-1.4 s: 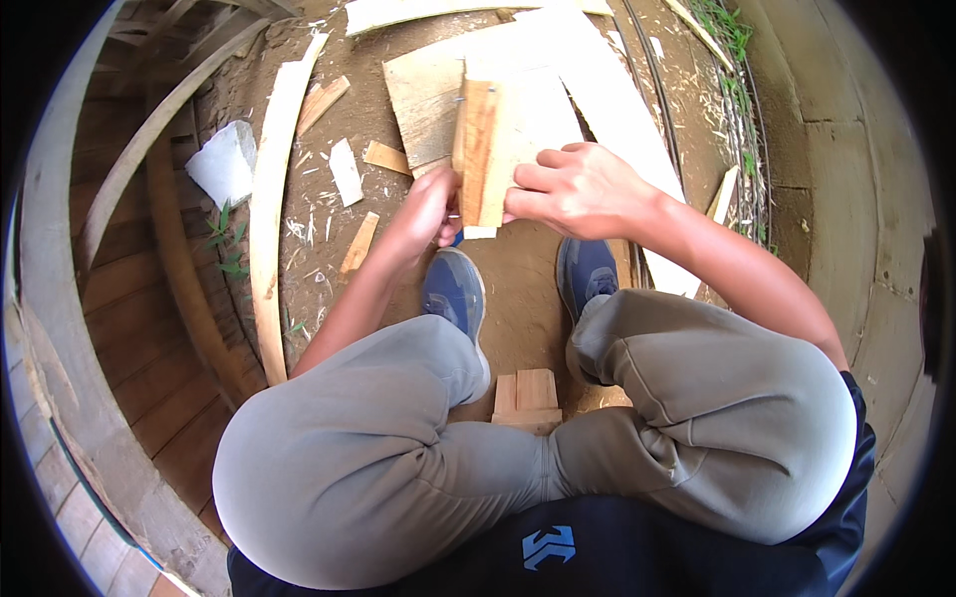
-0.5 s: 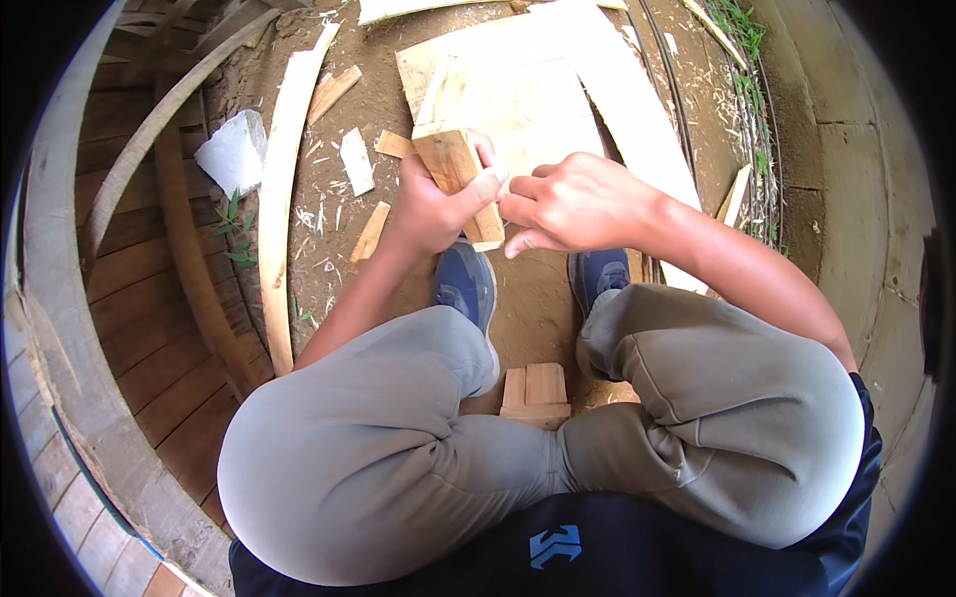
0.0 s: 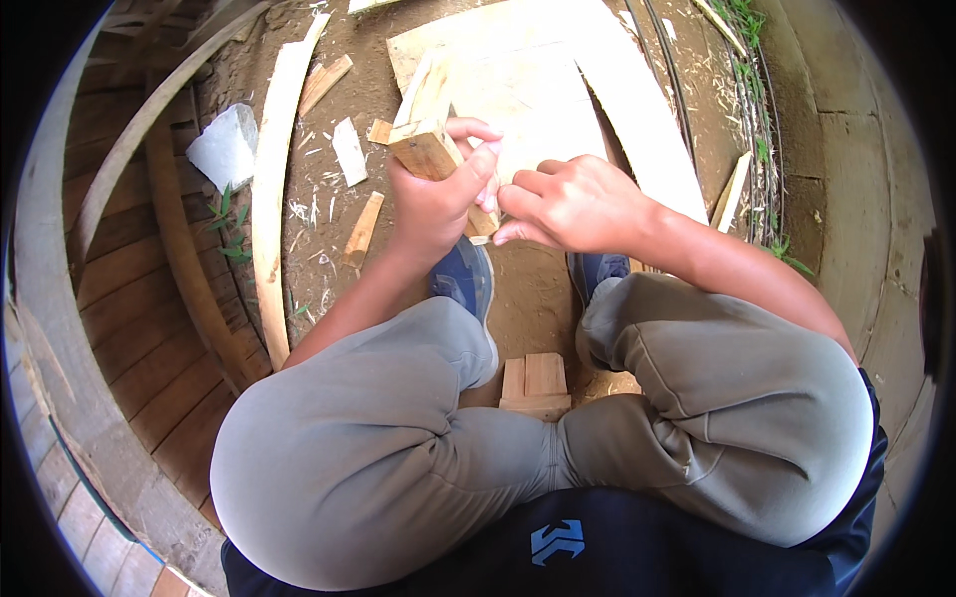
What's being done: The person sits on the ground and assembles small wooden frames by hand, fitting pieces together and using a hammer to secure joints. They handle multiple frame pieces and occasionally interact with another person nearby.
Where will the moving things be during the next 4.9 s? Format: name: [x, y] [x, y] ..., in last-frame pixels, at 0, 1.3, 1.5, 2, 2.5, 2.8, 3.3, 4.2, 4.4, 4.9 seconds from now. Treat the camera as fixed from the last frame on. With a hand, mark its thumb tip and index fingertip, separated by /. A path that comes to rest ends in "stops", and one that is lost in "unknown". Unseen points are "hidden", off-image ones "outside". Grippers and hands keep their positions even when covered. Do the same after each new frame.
small square wooden frame: [438, 146] [415, 121] [421, 117] [302, 116] [240, 114] [322, 60] outside [490, 42] [512, 67] [514, 51]
long tapered wooden stick: [730, 194] [730, 194] [730, 194] [730, 194] [730, 194] [730, 194] [842, 287] [874, 131] [686, 89] [660, 116]
left hand: [485, 150]/[492, 136] [441, 139]/[440, 136] [446, 146]/[446, 142] [302, 134]/[301, 126] [276, 116]/[280, 116] [384, 52]/[391, 51] outside [523, 89]/[517, 60] [546, 136]/[536, 120] [556, 120]/[523, 115]
right hand: [509, 237]/[523, 201] [481, 224]/[506, 216] [488, 239]/[513, 211] [774, 190]/[782, 167] [698, 263]/[716, 252] [702, 246]/[716, 235] [720, 249]/[729, 235] [690, 218]/[709, 198] [641, 211]/[655, 187] [628, 215]/[641, 189]

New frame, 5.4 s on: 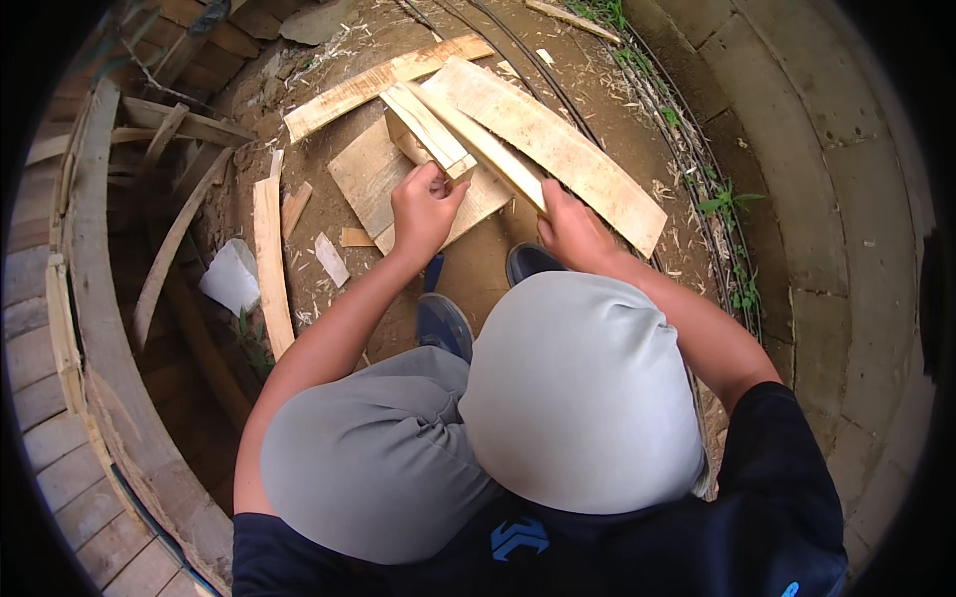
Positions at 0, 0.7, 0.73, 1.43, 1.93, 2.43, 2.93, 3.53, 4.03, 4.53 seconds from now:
small square wooden frame: [427, 139] [423, 139] [418, 141] [412, 143] [388, 187] [384, 200] [385, 197] [432, 150] [433, 149] [445, 138]
long tapered wooden stick: [481, 143] [478, 121] [482, 156] [478, 136] [532, 105] [500, 138] [514, 93] [590, 95] [522, 127] [511, 129]
left hand: [466, 187]/[447, 186] [464, 185]/[441, 189] [462, 186]/[440, 191] [455, 188]/[435, 193] [434, 216]/[418, 203] [349, 199]/[375, 179] [366, 177]/[374, 170] [461, 204]/[455, 179] [409, 134]/[425, 147] [445, 119]/[451, 135]
right hand: [545, 217]/[554, 202] [533, 222]/[545, 208] [534, 228]/[545, 213] [533, 237]/[544, 226] [554, 208]/[571, 196] [538, 233]/[548, 219] [556, 199]/[562, 176] [579, 190]/[587, 162] [547, 196]/[546, 169] [549, 196]/[559, 178]

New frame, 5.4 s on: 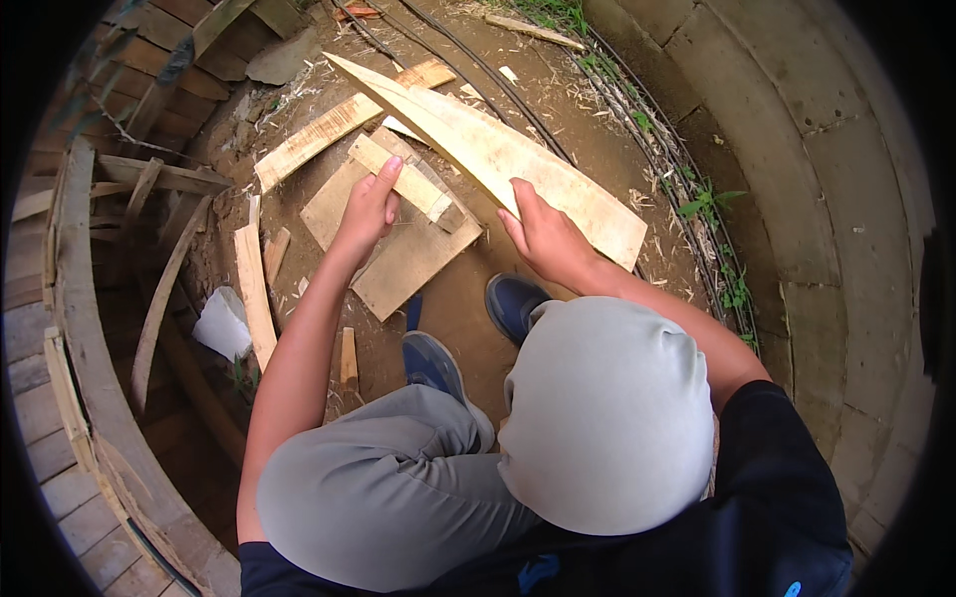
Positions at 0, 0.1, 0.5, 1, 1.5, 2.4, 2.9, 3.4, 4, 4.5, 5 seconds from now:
small square wooden frame: [403, 182] [411, 183] [408, 188] [409, 190] [410, 192] [377, 236] [368, 252] [373, 254] [374, 263] [368, 276] [384, 274]
long tapered wooden stick: [441, 134] [463, 177] [443, 136] [479, 130] [482, 154] [511, 206] [503, 230] [482, 212] [483, 184] [415, 182] [411, 190]
left hand: [396, 158]/[391, 201] [397, 158]/[394, 199] [391, 163]/[390, 203] [389, 166]/[385, 212] [387, 165]/[384, 213] [365, 210]/[370, 216] [330, 253]/[333, 260] [341, 267]/[345, 273] [342, 274]/[337, 279] [332, 275]/[330, 269] [347, 266]/[357, 268]
right hand: [507, 220]/[522, 208] [510, 228]/[524, 215] [505, 218]/[520, 206] [520, 215]/[535, 205] [524, 228]/[537, 218] [583, 264]/[586, 227] [572, 279]/[584, 251] [561, 267]/[574, 235] [551, 261]/[549, 253] [451, 206]/[456, 168] [382, 237]/[374, 254]

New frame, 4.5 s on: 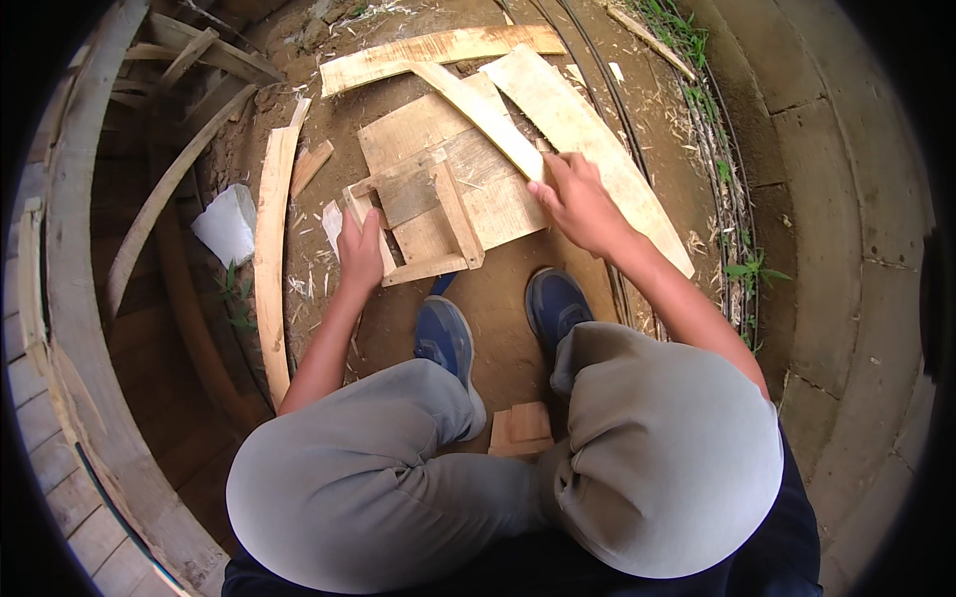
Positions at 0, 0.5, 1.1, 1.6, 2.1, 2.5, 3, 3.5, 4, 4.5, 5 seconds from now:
small square wooden frame: [414, 221] [447, 230] [442, 233] [463, 209] [444, 205] [444, 210] [444, 209] stops
long tapered wooden stick: [511, 143] [522, 153] [522, 153] [522, 153] [515, 157] [518, 160] [534, 150] [543, 154] [544, 154] [513, 148] [502, 142]
left hand: [375, 208]/[373, 200] [400, 205]/[409, 211] [394, 201]/[402, 211] [406, 190]/[408, 199] [399, 198]/[399, 209] [403, 207]/[394, 210] [408, 209]/[389, 206] [406, 206]/[389, 196] [413, 196]/[376, 176] [423, 201]/[373, 180] [409, 210]/[388, 176]
right hand: [538, 183]/[554, 146] [475, 193]/[453, 208] [469, 203]/[458, 218] [529, 154]/[491, 164] [542, 172]/[550, 141] [551, 201]/[570, 156] [564, 192]/[581, 163] [589, 234]/[586, 204] [600, 192]/[590, 185] [545, 174]/[558, 138] [481, 148]/[492, 133]

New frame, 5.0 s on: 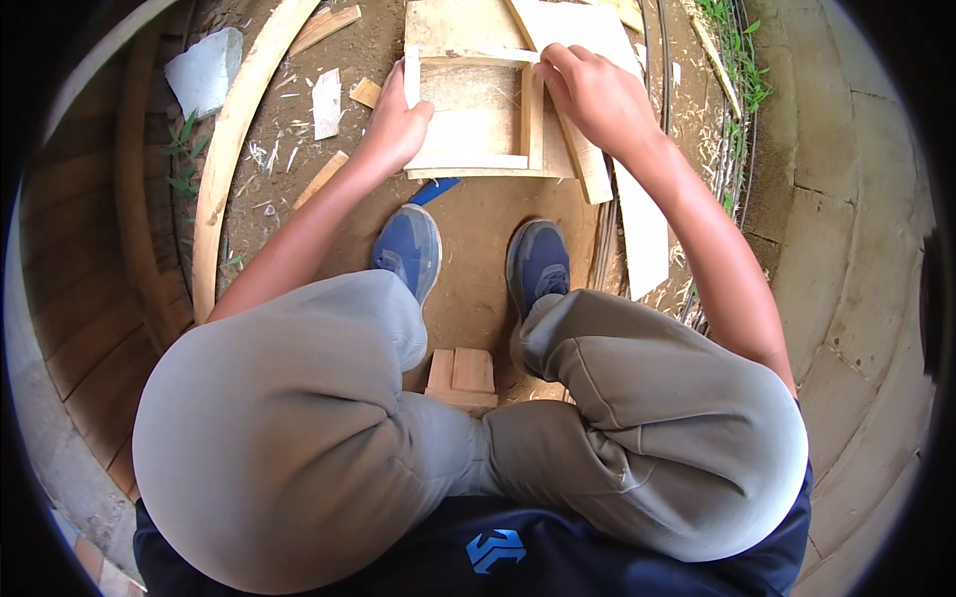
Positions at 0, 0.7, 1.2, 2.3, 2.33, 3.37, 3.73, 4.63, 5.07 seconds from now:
small square wooden frame: [472, 109] [459, 54] [505, 51] [478, 45] [474, 41] [488, 52] [487, 49] [438, 98] [433, 110]
left hand: [423, 102]/[412, 60] [421, 86]/[315, 28] [510, 80]/[471, 68] [487, 114]/[472, 102] [484, 112]/[469, 101] [475, 118]/[468, 115] [485, 164]/[472, 107] [471, 30]/[454, 57] [475, 52]/[465, 73]
right hand: [545, 70]/[559, 61] [559, 37]/[548, 61] [550, 51]/[538, 69] [533, 132]/[539, 136] [533, 130]/[541, 132] [542, 133]/[538, 126] [550, 124]/[527, 114] [501, 156]/[492, 145] [484, 167]/[506, 170]

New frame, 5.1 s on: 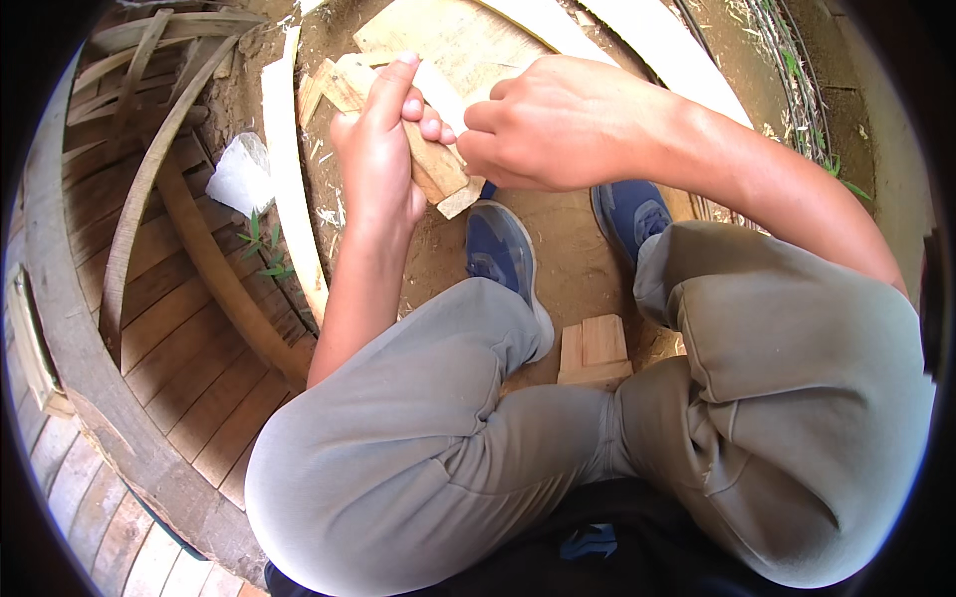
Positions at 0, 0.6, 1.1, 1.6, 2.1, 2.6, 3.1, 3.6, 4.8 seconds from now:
small square wooden frame: [411, 128] [414, 138] [405, 136] [399, 138] [397, 137] [394, 139] [390, 137] [393, 136] [400, 137]
left hand: [406, 55]/[416, 78] [407, 73]/[418, 95] [397, 71]/[409, 90] [383, 76]/[392, 99] [381, 77]/[390, 99] [376, 73]/[377, 118] [385, 74]/[392, 99] [380, 77]/[391, 91] [388, 75]/[398, 92]
right hand: [491, 153]/[521, 141] [498, 198]/[518, 179] [499, 175]/[474, 151] [492, 170]/[476, 151] [479, 179]/[479, 163] [466, 176]/[457, 162] [451, 173]/[446, 156] [470, 172]/[445, 161] [491, 167]/[443, 152]

